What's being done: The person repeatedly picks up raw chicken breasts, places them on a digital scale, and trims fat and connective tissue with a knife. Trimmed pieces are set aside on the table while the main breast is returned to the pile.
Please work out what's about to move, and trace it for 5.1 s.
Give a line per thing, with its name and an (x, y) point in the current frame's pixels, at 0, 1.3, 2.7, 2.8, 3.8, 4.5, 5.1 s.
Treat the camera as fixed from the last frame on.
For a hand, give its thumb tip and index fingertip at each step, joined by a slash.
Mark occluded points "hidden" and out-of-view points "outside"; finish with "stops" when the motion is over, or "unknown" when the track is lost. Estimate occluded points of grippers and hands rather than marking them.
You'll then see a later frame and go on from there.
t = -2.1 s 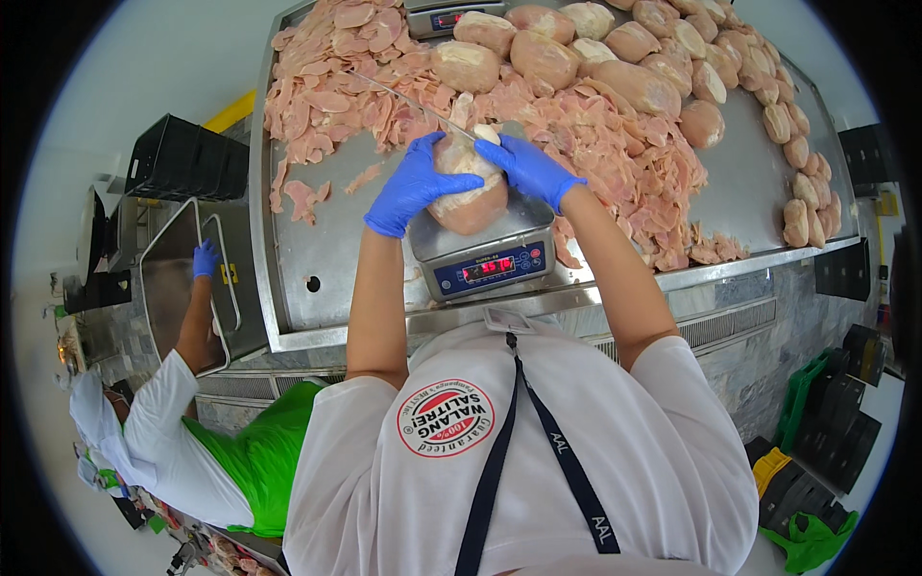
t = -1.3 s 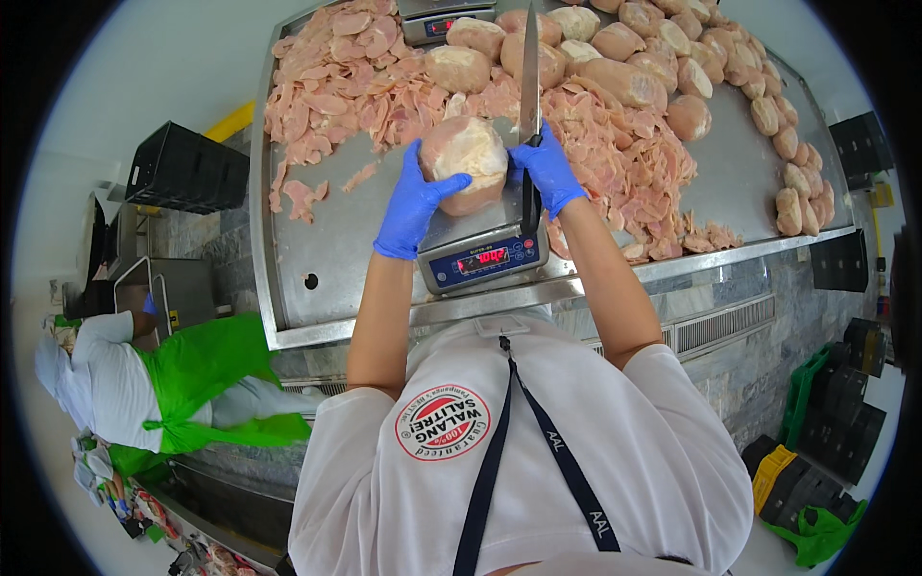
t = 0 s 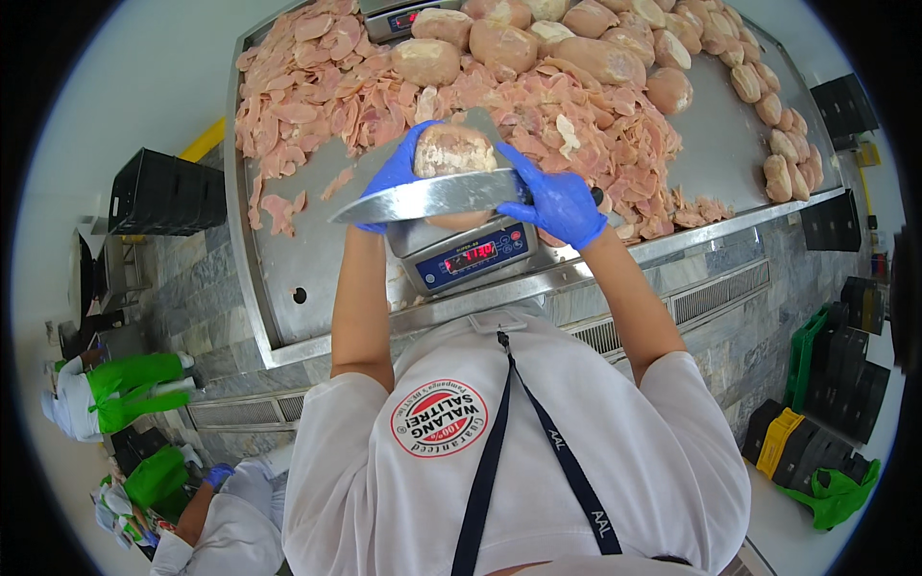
large black-handled knife: (449, 193) (446, 168) (416, 117) (414, 108) (478, 86) (565, 134) (553, 148)
round chicken piece with white fat: (455, 166) (464, 179) (464, 178) (459, 180) (447, 182) stops
left hand: (459, 185)/(447, 126) (473, 200)/(471, 126) (448, 193)/(443, 120) (445, 191)/(432, 120) (441, 226)/(459, 190) (334, 205)/(305, 183) (422, 212)/(417, 151)
right hand: (502, 206)/(509, 142) (508, 178)/(501, 121) (477, 147)/(475, 129) (476, 141)/(475, 131) (468, 136)/(470, 103) (568, 192)/(592, 158) (577, 210)/(588, 163)

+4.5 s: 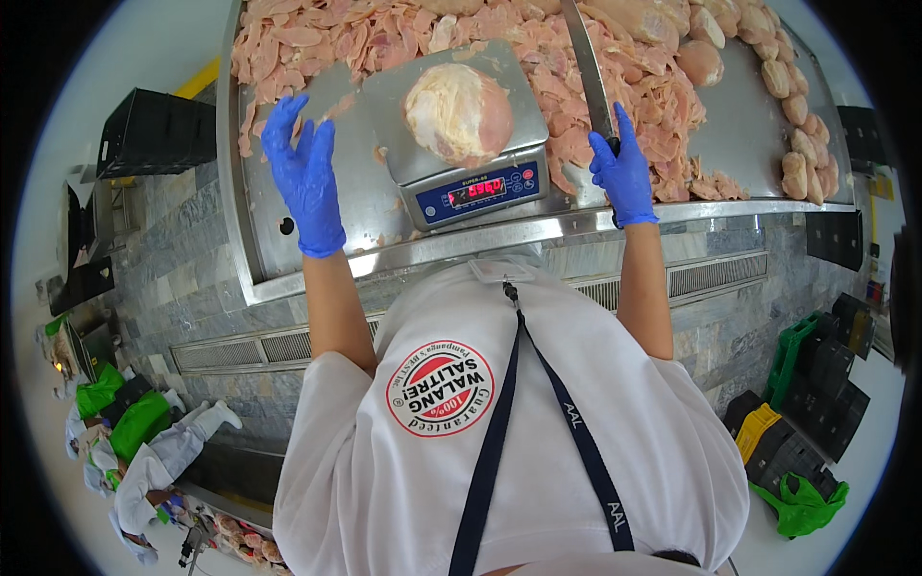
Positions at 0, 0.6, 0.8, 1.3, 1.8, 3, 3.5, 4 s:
large black-handled knife: (591, 79) (577, 90) (588, 60) (537, 77) (495, 103) (463, 35) (466, 42) (536, 55)
round chicken piece with white fat: (458, 114) (460, 115) (464, 112) (464, 94) (483, 78) (486, 88) (480, 91) (483, 97)
left hand: (331, 125)/(300, 100) (428, 138)/(429, 72) (457, 129)/(428, 70) (466, 92)/(428, 58) (497, 98)/(448, 41) (506, 98)/(449, 58) (499, 99)/(440, 61) (491, 101)/(427, 53)
right hand: (587, 137)/(615, 108) (596, 157)/(614, 111) (605, 142)/(614, 99) (584, 125)/(589, 89) (562, 139)/(568, 96) (531, 102)/(492, 48) (524, 100)/(490, 54) (588, 130)/(564, 69)

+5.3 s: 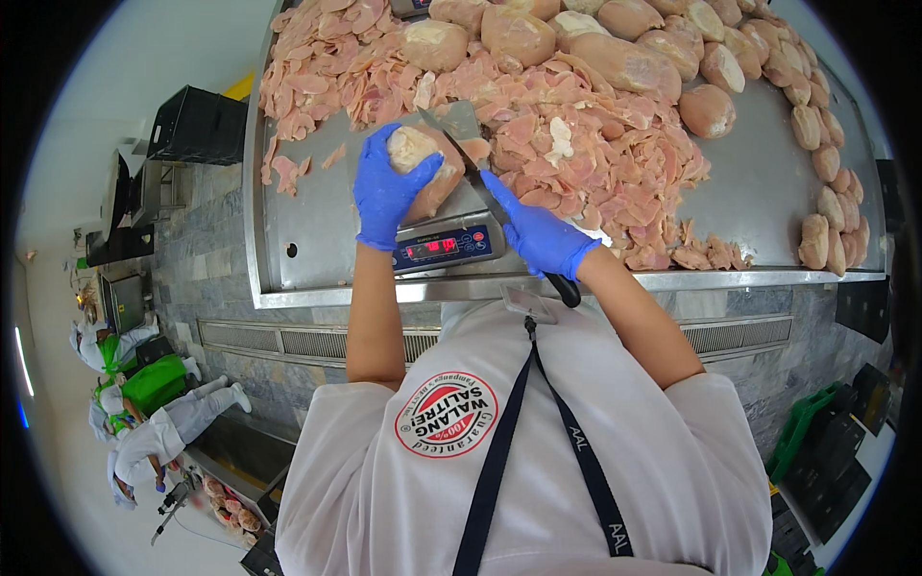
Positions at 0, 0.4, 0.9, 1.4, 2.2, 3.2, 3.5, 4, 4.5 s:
large black-handled knife: (473, 170) (477, 127) (418, 99) (453, 133) (541, 110) (546, 114) (525, 98) (543, 159) (543, 159)
round chicken piece with white fat: (425, 170) (434, 162) (429, 155) (431, 156) (423, 166) (429, 151) (387, 182) (312, 220) (290, 219)
large oval pink chicken piece: (706, 111) (706, 111) (706, 111) (706, 111) (706, 111) (706, 111) (706, 111) (706, 111) (700, 138)
left hand: (439, 160)/(400, 126) (443, 152)/(403, 123) (455, 150)/(412, 124) (448, 145)/(408, 123) (403, 137)/(363, 100) (453, 152)/(408, 121) (407, 177)/(360, 154) (321, 208)/(290, 202) (370, 165)/(354, 141)
right hand: (514, 233)/(487, 178) (529, 202)/(491, 143) (471, 160)/(437, 108) (493, 194)/(470, 143) (577, 174)/(560, 123) (575, 177)/(560, 130) (518, 154)/(516, 111) (654, 93)/(673, 82) (710, 112)/(719, 116)

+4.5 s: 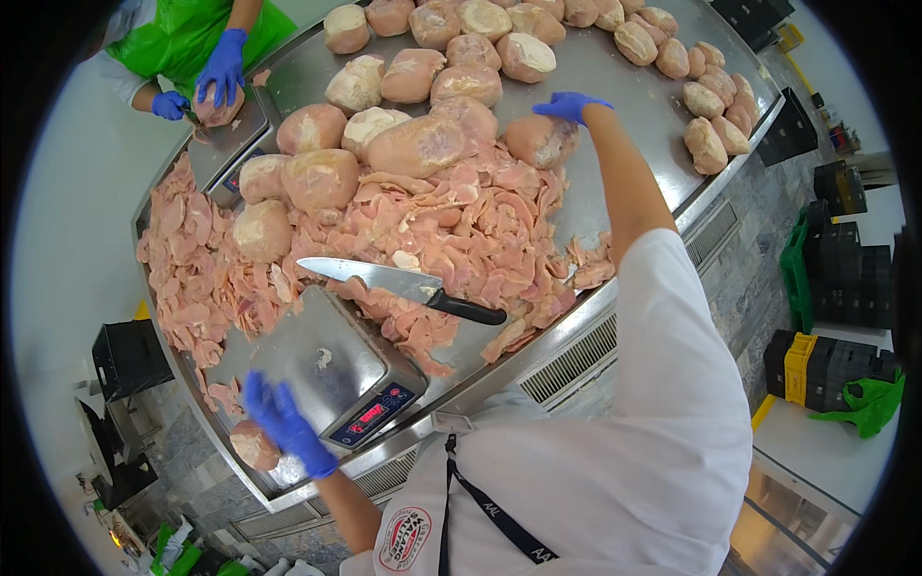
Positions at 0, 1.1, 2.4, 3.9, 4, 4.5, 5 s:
large black-handled knife: (399, 284) (399, 284) (389, 263) (352, 206) (351, 236) (360, 383) (308, 365)
large oval pink chicken piece: (540, 140) (532, 136) (300, 360) (348, 360) (338, 365) stops
left hand: (277, 386)/(253, 373) (508, 149)/(498, 143) (306, 375)/(266, 348) (279, 333)/(267, 325) (258, 338)/(255, 329) (290, 342)/(311, 330) (301, 346)/(307, 324)
right hand: (534, 110)/(546, 103) (539, 117)/(533, 109) (440, 300)/(441, 243) (363, 266)/(368, 254) (353, 282)/(360, 260) (413, 388)/(397, 336) (361, 383)/(353, 324)

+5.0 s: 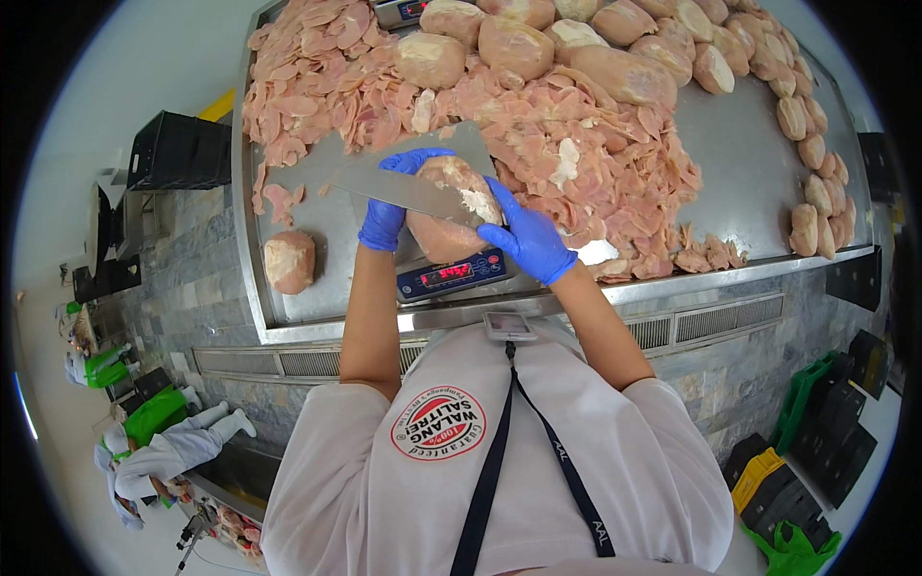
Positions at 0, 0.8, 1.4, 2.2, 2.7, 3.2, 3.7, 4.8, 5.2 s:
large black-handled knife: (418, 194) (455, 195) (433, 126) (436, 114) (378, 155) (395, 143) (394, 153) (503, 84) (449, 189)
large oval pink chicken piece: (451, 207) (468, 193) (467, 196) (456, 182) (444, 205) (440, 203) (440, 199) (441, 186) (444, 180)
fatty pink and white chicken slice: hidden hidden (498, 171) (509, 148) (440, 162) (453, 164) (453, 186) (524, 263) (524, 263)
left hand: (434, 168)/(447, 153) (469, 216)/(468, 145) (493, 195)/(471, 128) (465, 186)/(435, 124) (457, 197)/(448, 135) (450, 201)/(434, 137) (429, 199)/(436, 146) (454, 198)/(405, 131) (464, 205)/(414, 163)
right hand: (476, 233)/(490, 178) (521, 254)/(543, 199) (484, 201)/(511, 146) (492, 179)/(500, 146) (465, 191)/(469, 133) (476, 189)/(475, 144) (472, 189)/(461, 147) (516, 124)/(529, 114) (515, 222)/(521, 149)

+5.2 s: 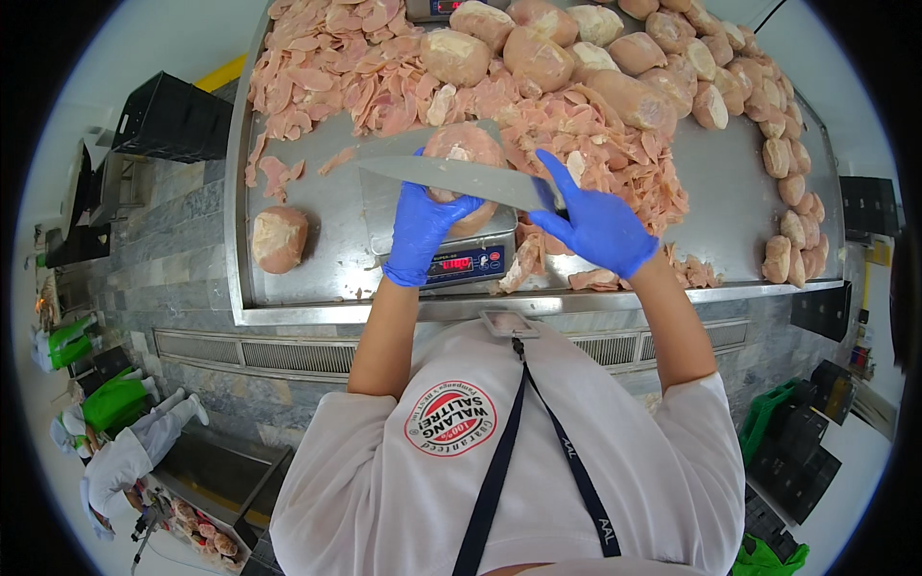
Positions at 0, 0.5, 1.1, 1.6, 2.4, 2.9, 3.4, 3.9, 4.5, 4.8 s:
large black-handled knife: (473, 180) (450, 144) (458, 102) (473, 111) (469, 167) (487, 161) (486, 215) (427, 138) (462, 213) (433, 186)
large oval pink chicken piece: (462, 173) (461, 182) (471, 171) (479, 182) (470, 200) (476, 205) (476, 200) (494, 209) (467, 203) (467, 205)
thin pink chicken strip: hidden hidden hidden hidden (519, 214) (553, 203) (564, 236) (477, 153) hidden hidden
left hand: (482, 198)/(434, 152) (467, 192)/(440, 143) (470, 178)/(447, 121) (478, 185)/(464, 139) (475, 200)/(455, 145) (484, 227)/(439, 146) (483, 222)/(451, 158) (493, 232)/(461, 159) (479, 209)/(440, 151) (478, 211)/(449, 153)
right hand: (533, 220)/(544, 154) (513, 181)/(509, 131) (502, 158)/(503, 131) (524, 179)/(512, 152) (520, 220)/(500, 186) (541, 213)/(550, 165) (561, 248)/(557, 188) (481, 170)/(472, 122) (510, 255)/(522, 194) (489, 219)/(488, 163)

